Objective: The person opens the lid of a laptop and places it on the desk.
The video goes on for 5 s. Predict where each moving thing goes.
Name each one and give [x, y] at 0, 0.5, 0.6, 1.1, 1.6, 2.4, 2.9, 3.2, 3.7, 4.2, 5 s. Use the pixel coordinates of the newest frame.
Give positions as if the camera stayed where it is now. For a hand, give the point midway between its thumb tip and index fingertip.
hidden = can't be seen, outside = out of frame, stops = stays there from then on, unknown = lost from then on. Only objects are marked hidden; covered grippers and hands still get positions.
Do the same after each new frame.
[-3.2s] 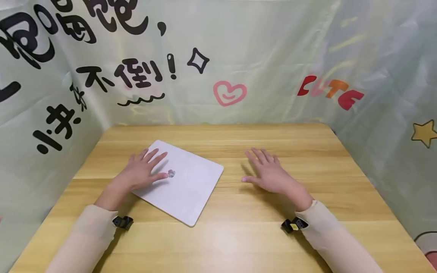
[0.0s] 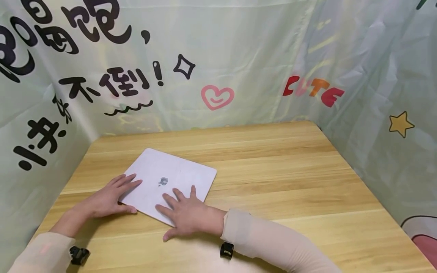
silver laptop: [167, 188] [170, 188] [171, 188] [176, 187] [181, 187] [192, 185] [202, 184] [209, 182] [218, 179] [224, 178] [223, 177]
left hand: [141, 196] [144, 197] [144, 198] [150, 199] [155, 201] [167, 203] [180, 205] [187, 205] [197, 203] unknown
right hand: [160, 224] [166, 218] [168, 218] [178, 218] [187, 216] [206, 213] [224, 207] [233, 203] [242, 199] [247, 198] [224, 192]

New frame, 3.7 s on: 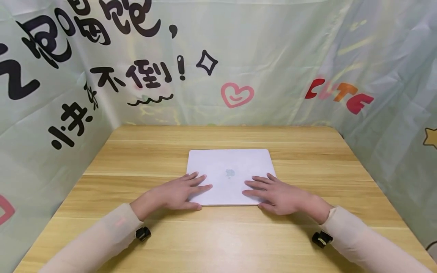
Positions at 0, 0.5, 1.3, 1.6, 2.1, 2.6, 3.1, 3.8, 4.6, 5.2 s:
right hand: [255, 199] [261, 199] [237, 190] [234, 193] [234, 199] [234, 198] [234, 198] [234, 198] [237, 193] [237, 187]

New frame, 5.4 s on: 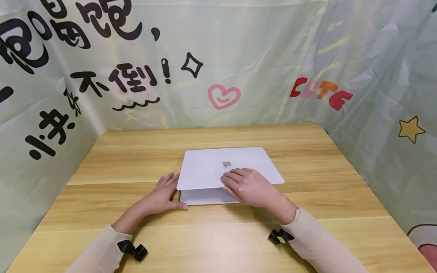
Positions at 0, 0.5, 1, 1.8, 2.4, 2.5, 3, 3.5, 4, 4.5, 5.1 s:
silver laptop: [229, 174] [229, 173] [228, 173] [228, 172] [228, 171] [227, 171] [227, 169] [227, 168] [227, 166] [227, 164] [227, 162]
right hand: [226, 184] [228, 178] [228, 171] [229, 163] [230, 159] [230, 157] [228, 149] [228, 143] [228, 138] [228, 132] [228, 125]

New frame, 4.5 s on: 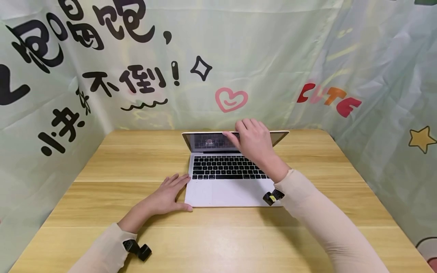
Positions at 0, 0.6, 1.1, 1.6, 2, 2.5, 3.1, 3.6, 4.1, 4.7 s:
silver laptop: [234, 167] [233, 165] [233, 163] [233, 162] [233, 160] [233, 159] stops
right hand: [236, 135] [235, 127] [235, 122] [235, 117] [234, 113] [233, 107] [233, 102] stops

